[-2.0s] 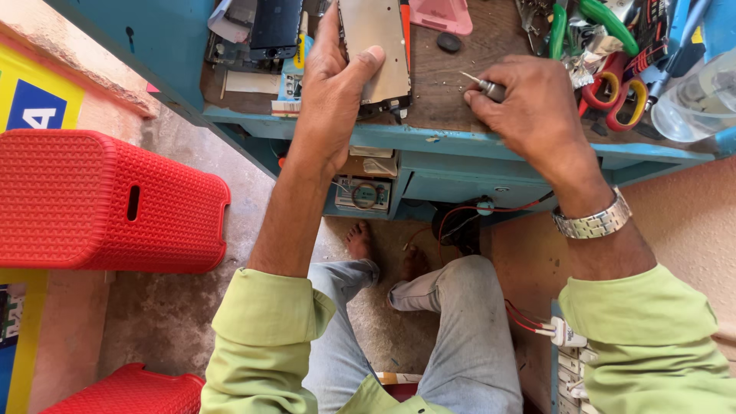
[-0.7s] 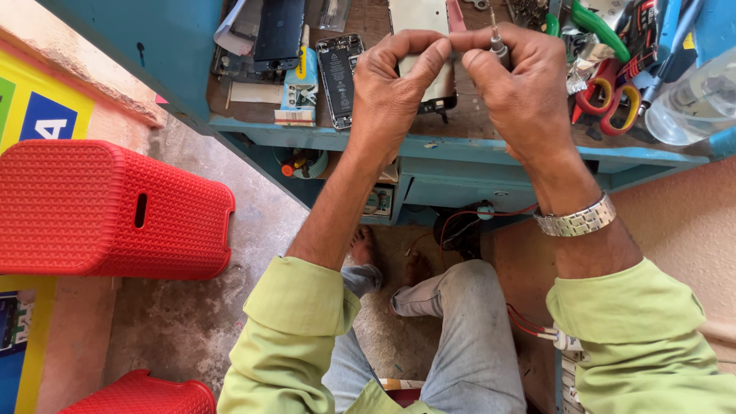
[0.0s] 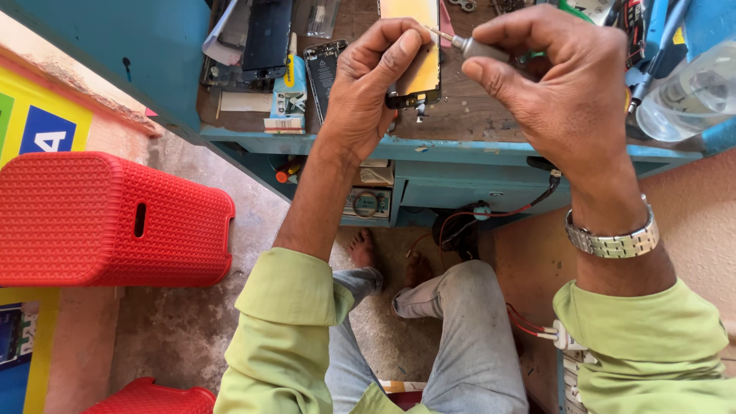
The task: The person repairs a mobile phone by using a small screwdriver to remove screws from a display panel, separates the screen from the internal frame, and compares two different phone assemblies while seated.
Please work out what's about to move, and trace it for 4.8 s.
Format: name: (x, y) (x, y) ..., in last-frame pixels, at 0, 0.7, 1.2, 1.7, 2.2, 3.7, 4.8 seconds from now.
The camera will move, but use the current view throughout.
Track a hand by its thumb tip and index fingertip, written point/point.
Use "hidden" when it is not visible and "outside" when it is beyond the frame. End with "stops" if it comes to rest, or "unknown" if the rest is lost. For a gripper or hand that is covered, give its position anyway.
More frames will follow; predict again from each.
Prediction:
phone display panel with metal backplate: (409, 37) (408, 41) (405, 46) (409, 48) (409, 47) (402, 43) (396, 42)
small silver precision screwdriver: (485, 52) (490, 53) (491, 52) (489, 56) (489, 57) (487, 92) (480, 102)
left hand: (407, 44)/(422, 40) (414, 50)/(424, 44) (417, 56)/(425, 47) (420, 46)/(431, 49) (408, 50)/(424, 53) stops
right hand: (472, 62)/(484, 32) (475, 56)/(482, 38) (474, 56)/(482, 36) (472, 63)/(475, 45) (472, 61)/(479, 44) (476, 93)/(481, 79) (462, 92)/(465, 99)

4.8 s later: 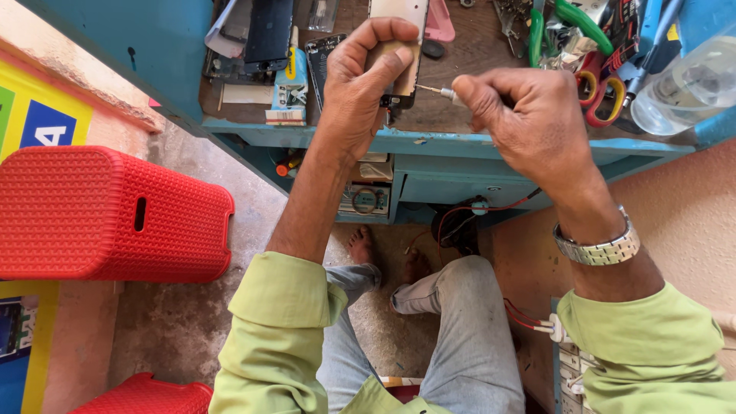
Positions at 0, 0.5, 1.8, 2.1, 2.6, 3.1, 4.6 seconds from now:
phone display panel with metal backplate: (393, 41) (397, 46) (401, 68) (383, 82) (407, 212) (415, 236) (400, 214)
small silver precision screwdriver: (477, 100) (475, 105) (476, 121) (528, 88) (541, 178) (538, 110) (500, 86)
left hand: (407, 52)/(409, 34) (409, 59)/(416, 42) (412, 80)/(421, 65) (396, 96)/(401, 81) (418, 223)/(424, 206) (428, 252)/(433, 230) (413, 231)/(419, 208)
right hand: (459, 90)/(462, 97) (457, 89)/(465, 111) (458, 106)/(468, 125) (530, 77)/(516, 94) (554, 159)/(534, 162) (507, 111)/(506, 110) (476, 90)/(468, 77)

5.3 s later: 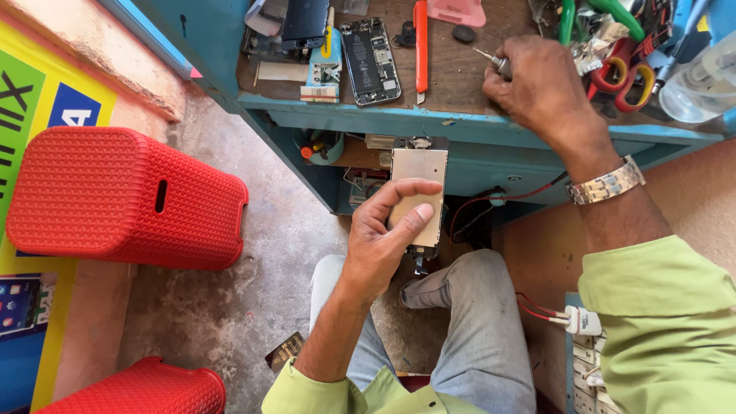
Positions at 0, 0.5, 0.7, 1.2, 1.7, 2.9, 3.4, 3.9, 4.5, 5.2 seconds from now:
phone display panel with metal backplate: (417, 195) (421, 196) (420, 196) (415, 189) (419, 181) (406, 186) stops
small silver precision screwdriver: (508, 70) (515, 71) (513, 72) (528, 64) (524, 76) (535, 104) (532, 104) (532, 100) (521, 102) (518, 81)
left hand: (428, 211)/(435, 191) (434, 211)/(440, 192) (432, 210)/(439, 190) (429, 205)/(433, 180) (433, 191)/(440, 174) (409, 194)/(416, 175) stops
right hand: (490, 70)/(506, 63) (494, 72)/(509, 60) (495, 73)/(509, 62) (501, 63)/(507, 66) (494, 72)/(501, 76) (516, 104)/(525, 86) (513, 102)/(523, 91) (516, 102)/(523, 88) (510, 108)/(495, 79) (503, 82)/(501, 65)

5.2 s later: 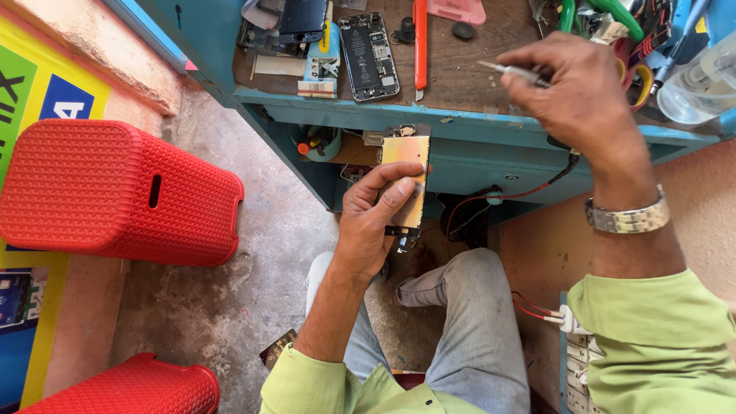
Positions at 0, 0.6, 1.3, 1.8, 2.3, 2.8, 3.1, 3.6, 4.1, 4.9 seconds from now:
phone display panel with metal backplate: (404, 181) (403, 180) (404, 181) (403, 181) (404, 180) (403, 178) (403, 176) (403, 174) (416, 185) (422, 290)
small silver precision screwdriver: (522, 75) (515, 80) (540, 76) (533, 93) (531, 69) (495, 74) (494, 69) (500, 61) (482, 181) (485, 303)
left hand: (405, 184)/(416, 168) (407, 184)/(416, 167) (408, 182)/(418, 168) (407, 182)/(416, 169) (408, 182)/(417, 168) (407, 181)/(415, 165) (406, 178)/(414, 162) (406, 177)/(414, 162) (427, 187)/(433, 173) (436, 298)/(439, 284)
right hand: (507, 75)/(505, 58) (501, 83)/(499, 69) (528, 74)/(528, 58) (528, 98)/(509, 71) (514, 67)/(514, 50) (470, 76)/(471, 56) (471, 72)/(472, 52) (476, 63)/(478, 44) (481, 184)/(469, 174) (471, 307)/(470, 287)

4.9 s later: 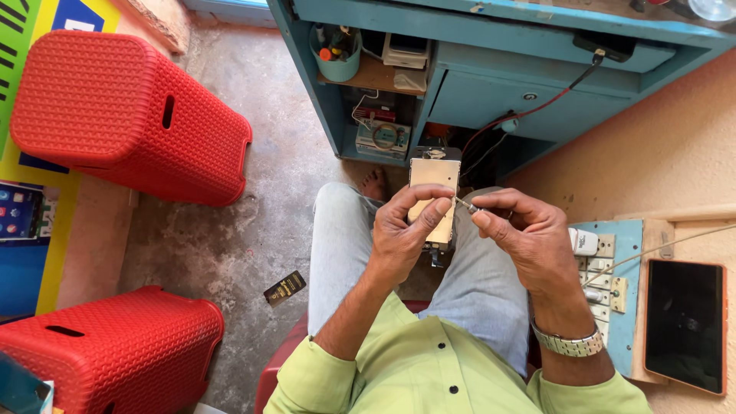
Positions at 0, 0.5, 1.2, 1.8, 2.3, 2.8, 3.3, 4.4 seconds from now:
phone display panel with metal backplate: (432, 199) (433, 205) (428, 205) (423, 208) (411, 202) (410, 208) (414, 213) (415, 216)
small silver precision screwdriver: (492, 216) (491, 223) (494, 227) (491, 226) (484, 230) (487, 225) (494, 201) (495, 202)
left hand: (446, 205)/(449, 194) (441, 211)/(447, 204) (440, 214)/(443, 204) (437, 218)/(440, 202) (403, 203)/(412, 191) (401, 211)/(409, 198) (410, 217)/(418, 183) (420, 223)/(426, 186)
right hand: (478, 220)/(478, 202) (478, 228)/(479, 206) (475, 229)/(480, 212) (478, 231)/(481, 214) (471, 234)/(476, 218) (477, 229)/(481, 210) (483, 201)/(487, 186) (481, 201)/(486, 185)

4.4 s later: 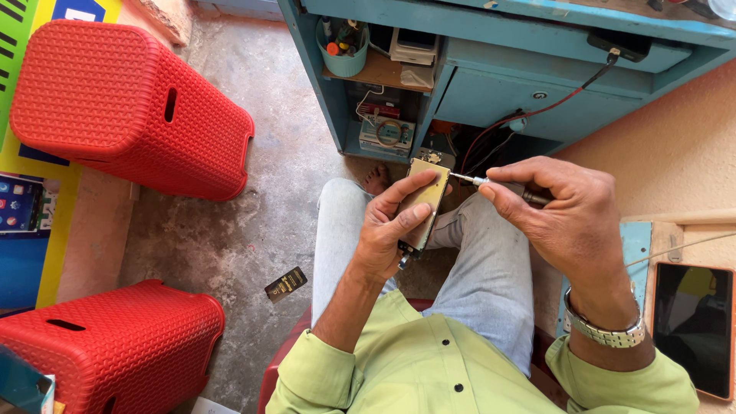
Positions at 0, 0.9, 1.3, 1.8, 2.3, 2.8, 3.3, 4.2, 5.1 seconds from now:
phone display panel with metal backplate: (421, 202) (416, 202) (417, 201) (417, 201) (418, 201) (417, 200) (418, 202) (416, 202) (408, 218)
small silver precision screwdriver: (501, 187) (499, 190) (499, 190) (498, 193) (498, 192) (497, 189) (498, 191) (495, 190) (483, 198)
left hand: (426, 209)/(432, 173) (429, 212)/(431, 177) (429, 212)/(431, 176) (429, 210)/(432, 177) (430, 210)/(433, 177) (429, 209)/(432, 176) (430, 211)/(435, 179) (429, 209)/(434, 179) (419, 191)/(423, 180)
right hand: (488, 186)/(493, 171) (478, 197)/(490, 180) (479, 200)/(490, 181) (484, 179)/(492, 194) (484, 181)/(492, 190) (481, 196)/(494, 182) (478, 187)/(485, 184) (475, 192)/(485, 183) (462, 204)/(474, 187)

